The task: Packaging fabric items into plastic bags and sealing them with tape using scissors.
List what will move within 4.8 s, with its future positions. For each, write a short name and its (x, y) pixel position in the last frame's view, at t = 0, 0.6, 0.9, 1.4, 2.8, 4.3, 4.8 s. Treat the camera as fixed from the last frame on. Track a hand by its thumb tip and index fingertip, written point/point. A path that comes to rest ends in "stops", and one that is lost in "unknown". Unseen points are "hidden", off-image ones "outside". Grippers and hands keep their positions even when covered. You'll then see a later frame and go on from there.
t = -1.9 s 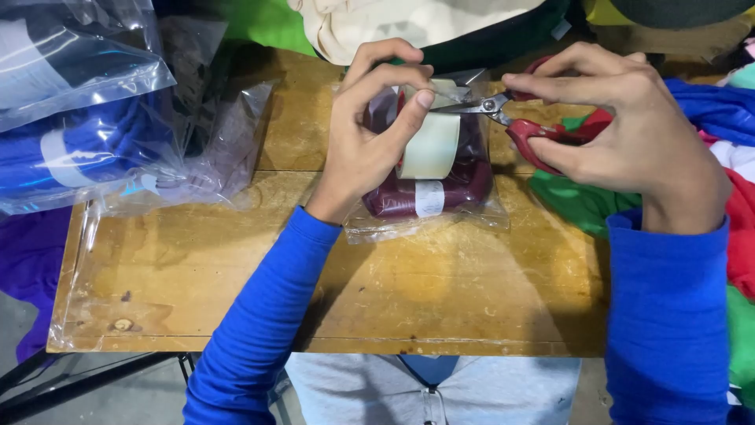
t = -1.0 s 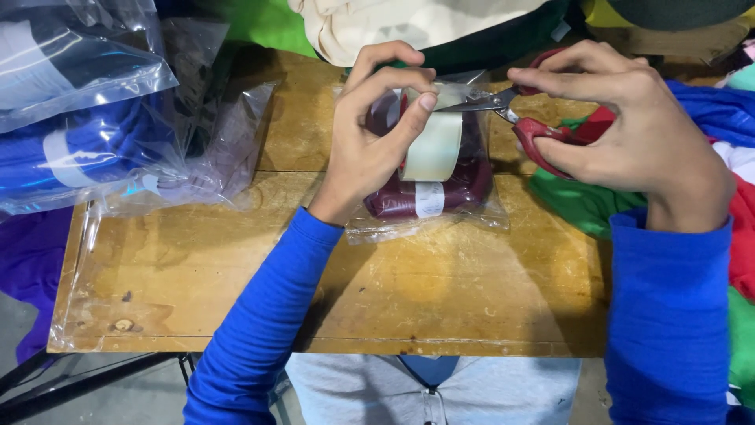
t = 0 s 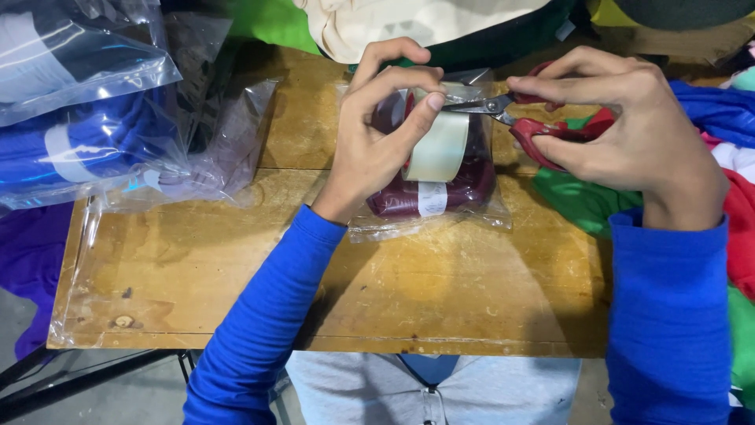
red-handled scissors: (520, 114) (520, 114) (521, 115) (522, 114) (516, 113) (570, 127) (566, 130)
roll of clear packing tape: (435, 139) (435, 141) (436, 141) (437, 140) (441, 138) (433, 104) (437, 116)
short strip of clear tape: hidden hidden hidden hidden hidden (406, 5) (446, 39)
left hand: (438, 96)/(442, 90) (438, 97)/(442, 89) (439, 99)/(443, 94) (438, 96)/(443, 87) (441, 96)/(448, 90) (432, 90)/(391, 6) (434, 96)/(430, 44)
right hand: (530, 132)/(511, 81) (531, 132)/(512, 83) (534, 136)/(515, 85) (529, 138)/(515, 81) (524, 137)/(506, 82) (592, 153)/(582, 114) (584, 155)/(566, 113)

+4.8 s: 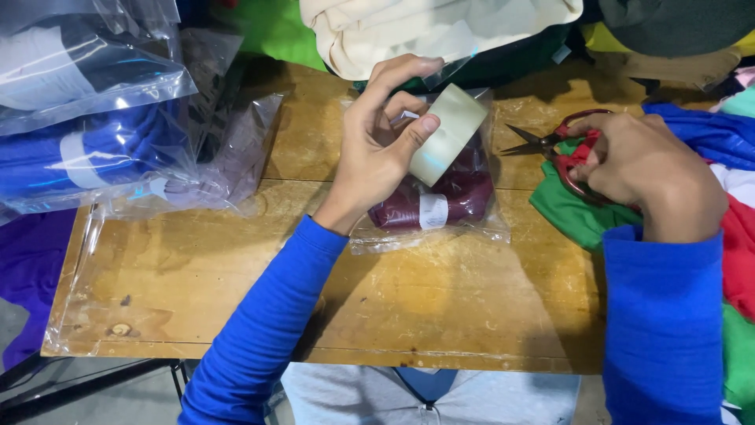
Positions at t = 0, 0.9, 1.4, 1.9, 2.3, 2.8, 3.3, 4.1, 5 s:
red-handled scissors: (564, 149) (566, 166) stops
roll of clear packing tape: (442, 133) (573, 119) (566, 93) stops
short strip of clear tape: (452, 61) (444, 68) (457, 109) (459, 133) (449, 149) (442, 167) (441, 170) (436, 165) (442, 170)
left hand: (439, 114)/(436, 66) (422, 97)/(429, 70) (441, 116)/(451, 114) (440, 133)/(453, 134) (433, 156)/(441, 147) (428, 179)/(431, 169) (430, 186)/(432, 173) (425, 144)/(428, 157) (432, 172)/(421, 169)
right hand: (582, 174)/(564, 133) (608, 116)/(569, 75) (517, 96)/(496, 87) (475, 131)/(470, 132) (466, 151)/(457, 153) (465, 169)/(454, 177) (461, 172)/(453, 184) (461, 170)/(451, 181) (453, 173)/(447, 183)

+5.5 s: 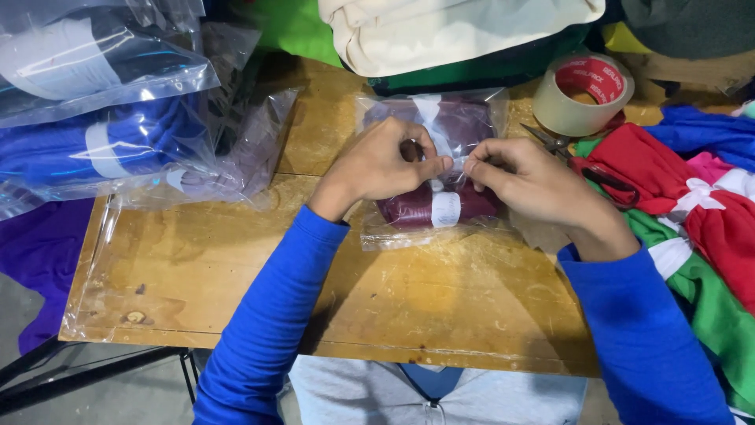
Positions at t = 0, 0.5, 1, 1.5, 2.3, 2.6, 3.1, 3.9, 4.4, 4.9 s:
short strip of clear tape: (459, 166) (448, 165) (444, 169) (440, 171) stops
left hand: (449, 165)/(435, 166) (440, 164)/(433, 173) (434, 172)/(430, 175) (431, 176)/(425, 178) (430, 175)/(424, 176) (429, 176)/(424, 175) (430, 177)/(423, 174) (414, 169)/(418, 162) (419, 174)/(418, 164) (410, 168)/(418, 165)
right hand: (475, 168)/(467, 185) (464, 171)/(456, 184) (453, 172)/(455, 183) (448, 175)/(457, 184) (446, 178)/(458, 182) (447, 177)/(457, 179) (453, 179)/(466, 172) (464, 176)/(458, 166) (463, 175)/(459, 164) (452, 183)/(446, 166)

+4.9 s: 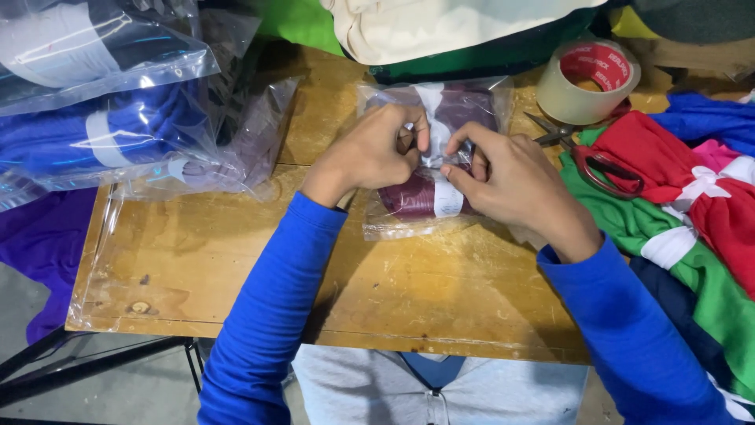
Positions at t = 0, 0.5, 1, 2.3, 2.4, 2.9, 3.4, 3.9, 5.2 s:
roll of clear packing tape: (587, 80) (587, 80) (587, 80) (588, 79) (589, 78) (559, 89) (466, 93) (466, 98) (434, 103)
left hand: (413, 158)/(421, 155) (413, 161)/(421, 159) (431, 183)/(430, 165) (422, 122)/(413, 122) (424, 129)/(413, 124) (429, 123)/(425, 108) (454, 119)/(432, 85) (438, 112)/(446, 60) (463, 132)/(449, 122)
right hand: (455, 173)/(449, 156) (467, 168)/(461, 172) (457, 169)/(457, 167) (550, 128)/(560, 106) (556, 117)/(566, 106) (553, 111)/(571, 89) (471, 134)/(478, 113) (478, 134)/(480, 115) (482, 114)/(488, 113)

